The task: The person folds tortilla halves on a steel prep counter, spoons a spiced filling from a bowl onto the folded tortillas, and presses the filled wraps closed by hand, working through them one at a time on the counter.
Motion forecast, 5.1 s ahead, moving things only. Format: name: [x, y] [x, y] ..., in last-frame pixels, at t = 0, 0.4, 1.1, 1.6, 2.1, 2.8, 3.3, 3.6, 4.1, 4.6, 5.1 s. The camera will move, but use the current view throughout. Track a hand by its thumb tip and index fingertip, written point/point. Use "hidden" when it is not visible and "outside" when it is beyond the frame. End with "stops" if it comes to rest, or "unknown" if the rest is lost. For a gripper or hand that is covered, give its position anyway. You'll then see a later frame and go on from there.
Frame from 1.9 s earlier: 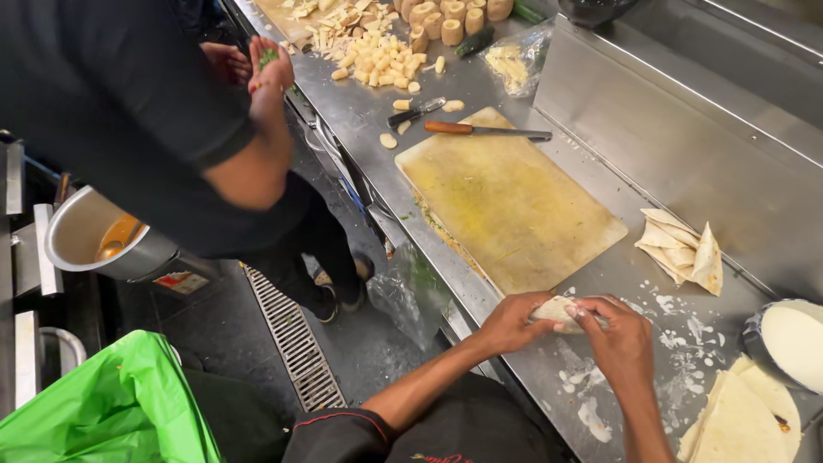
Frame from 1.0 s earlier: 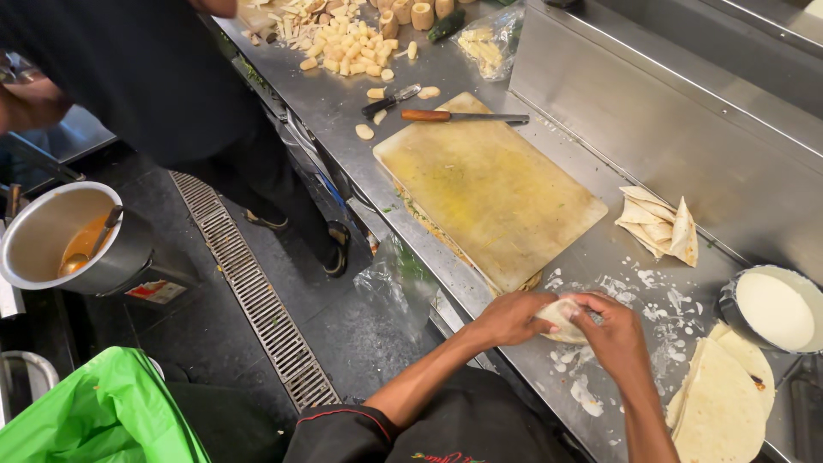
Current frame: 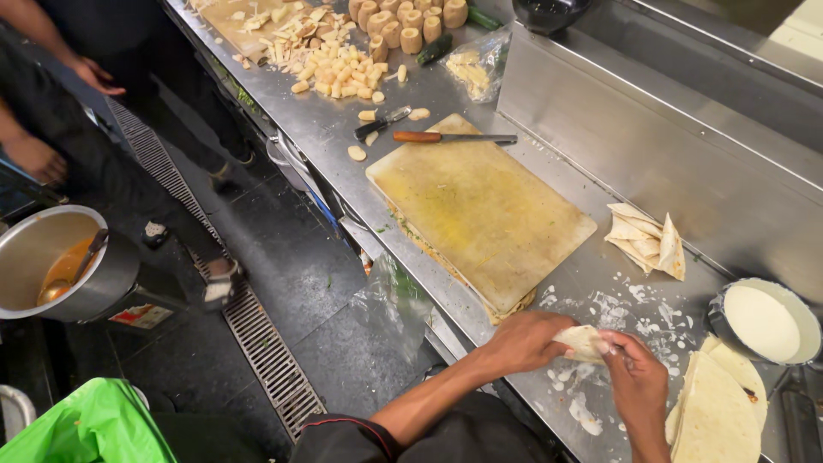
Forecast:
folded triangular tortilla wrap: [580, 342] [587, 335] [576, 323] [576, 326] [575, 323] [556, 325] [567, 341] [562, 335] [555, 311] [553, 315] [575, 334]
left hand: [570, 352]/[576, 332] [575, 344]/[581, 323] [566, 333]/[566, 310] [563, 338]/[564, 315] [566, 334]/[565, 313] [553, 336]/[558, 322] [566, 347]/[572, 330] [561, 343]/[565, 325] [551, 320]/[557, 309] [541, 312]/[554, 308] [564, 334]/[574, 325]
right hand: [603, 347]/[600, 334] [605, 339]/[606, 331] [602, 336]/[601, 324] [610, 343]/[609, 331] [609, 332]/[612, 324] [578, 327]/[580, 322] [571, 338]/[575, 331] [568, 338]/[575, 310] [563, 314]/[573, 289] [574, 330]/[576, 321] [609, 357]/[613, 342]

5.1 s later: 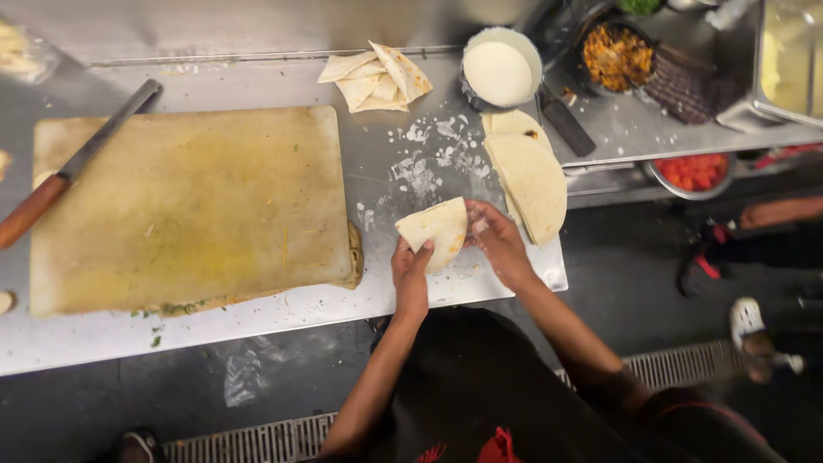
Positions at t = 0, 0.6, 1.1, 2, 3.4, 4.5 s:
folded triangular tortilla wrap: [436, 230] [425, 259] [455, 231] [451, 227] [411, 76] [427, 78]
left hand: [430, 241]/[428, 222] [428, 273]/[414, 255] [453, 242]/[449, 225] [446, 238]/[443, 222] [392, 285]/[382, 266] [393, 274]/[387, 255]
right hand: [472, 223]/[462, 204] [463, 254]/[449, 242] [471, 238]/[461, 225] [478, 245]/[475, 222] [427, 100]/[421, 61] [531, 186]/[551, 155]

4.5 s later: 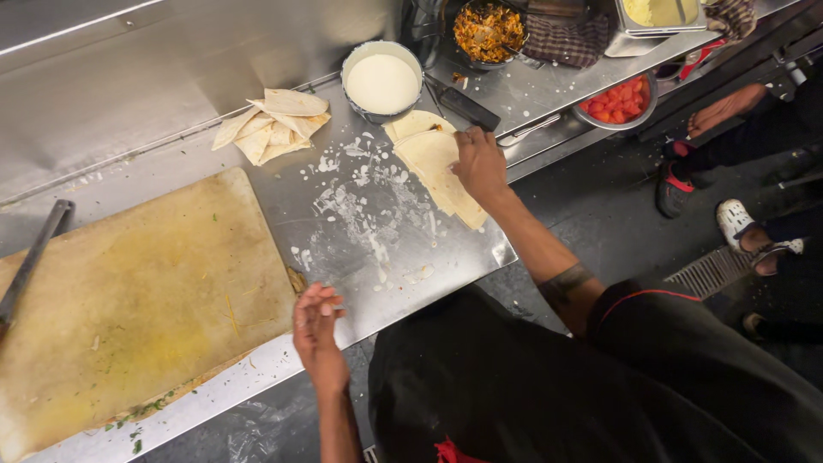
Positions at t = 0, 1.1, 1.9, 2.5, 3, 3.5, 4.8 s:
half-moon tortilla piece: [437, 167] [339, 271] [344, 258] [341, 246] stops
half-moon tortilla piece: hidden [391, 202] [394, 221] stops
left hand: [328, 304]/[320, 287] [332, 288]/[327, 268] [353, 313]/[333, 294] [350, 313]/[325, 301] [321, 385]/[306, 375] [359, 410]/[360, 406] [341, 404]/[342, 398]
right hand: [451, 169]/[457, 134] [396, 168]/[399, 165] [332, 211]/[319, 201] [336, 95]/[330, 87] [361, 49]/[358, 41] [379, 42]/[373, 45] [430, 207]/[424, 208]

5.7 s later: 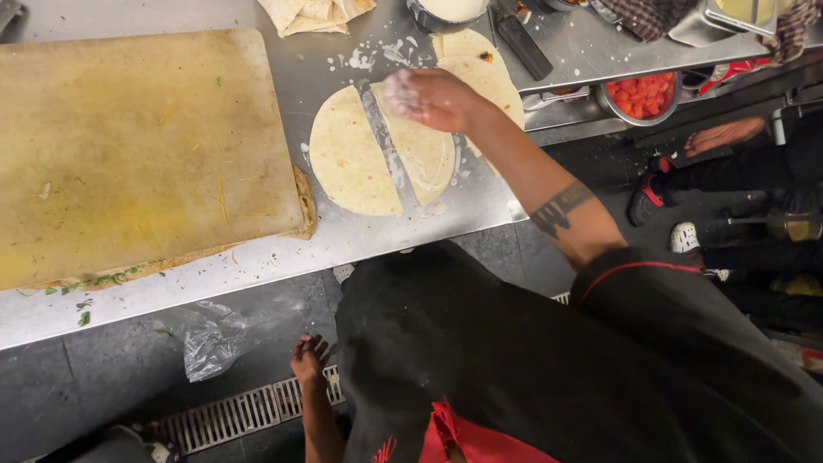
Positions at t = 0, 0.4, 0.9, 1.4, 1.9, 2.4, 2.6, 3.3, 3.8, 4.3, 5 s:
left hand: [307, 326]/[308, 322] [308, 315]/[306, 312] [332, 336]/[333, 333] [312, 316]/[308, 311] [320, 332]/[320, 328] [314, 331]/[315, 328] [323, 333]/[321, 330] [316, 320]/[312, 318] [317, 324]/[314, 320] [324, 328]/[321, 326] [324, 333]/[323, 330]
right hand: [396, 71]/[388, 78] outside outside [363, 84]/[353, 89] [380, 187]/[368, 189] [337, 84]/[325, 88] [338, 161]/[324, 158] [416, 215]/[397, 206] [338, 185]/[322, 127] [438, 252]/[402, 203] [355, 157]/[346, 94]

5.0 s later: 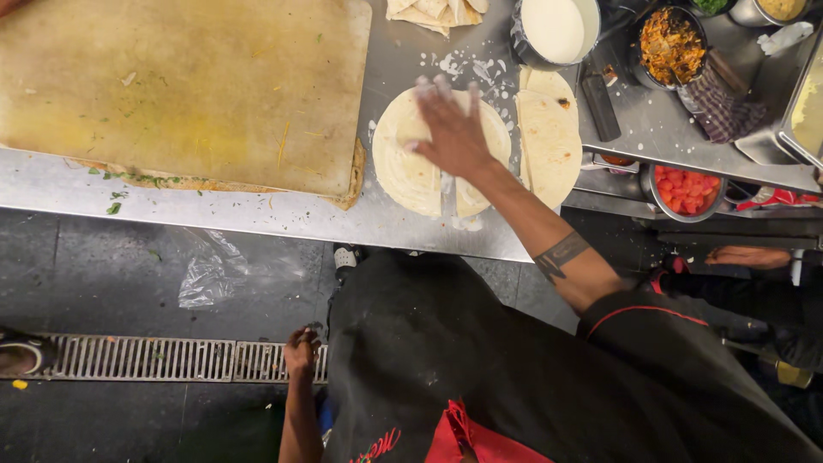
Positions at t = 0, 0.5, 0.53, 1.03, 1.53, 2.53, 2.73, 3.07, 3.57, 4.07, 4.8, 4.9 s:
left hand: [309, 311]/[309, 308] [304, 287]/[302, 283] [304, 287]/[302, 283] [307, 294]/[304, 289] [308, 289]/[305, 285] [307, 285]/[305, 281] [315, 293]/[313, 288] [309, 289]/[306, 283] [308, 287]/[305, 280] [310, 288]/[306, 282] [305, 280]/[303, 274] [304, 278]/[301, 273]
right hand: [402, 154]/[416, 94] [423, 213]/[433, 160] [423, 212]/[432, 161] [422, 256]/[429, 202] [544, 24]/[554, 6] [490, 126]/[475, 111] [510, 156]/[496, 140] [504, 174]/[497, 149] [477, 239]/[466, 212] [460, 113]/[449, 94] [460, 233]/[454, 213] [471, 234]/[463, 213]

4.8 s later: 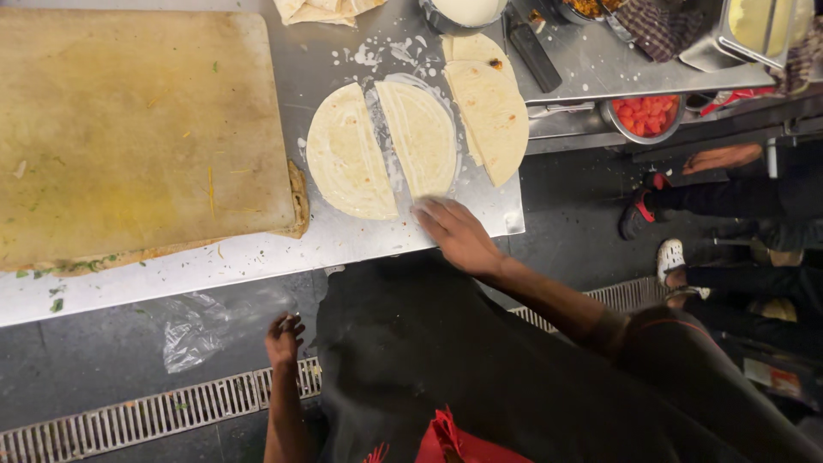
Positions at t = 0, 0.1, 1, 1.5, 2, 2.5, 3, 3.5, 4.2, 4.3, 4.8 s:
metal spoon: hidden hidden [620, 2] outside outside outside outside outside outside outside hidden
left hand: [291, 306]/[289, 300] [289, 304]/[286, 299] [346, 290]/[340, 275] [606, 49]/outside [598, 14]/outside [592, 27]/outside [558, 42]/outside [566, 17]/outside [568, 31]/outside [570, 29]/outside [496, 133]/[480, 103]
right hand: [427, 224]/[415, 206] [438, 222]/[424, 204] [597, 6]/outside outside [621, 29]/[611, 14] [623, 19]/[610, 15] [640, 7]/outside [649, 3]/outside [600, 28]/[587, 23] [604, 32]/[591, 25] [632, 54]/[618, 42]

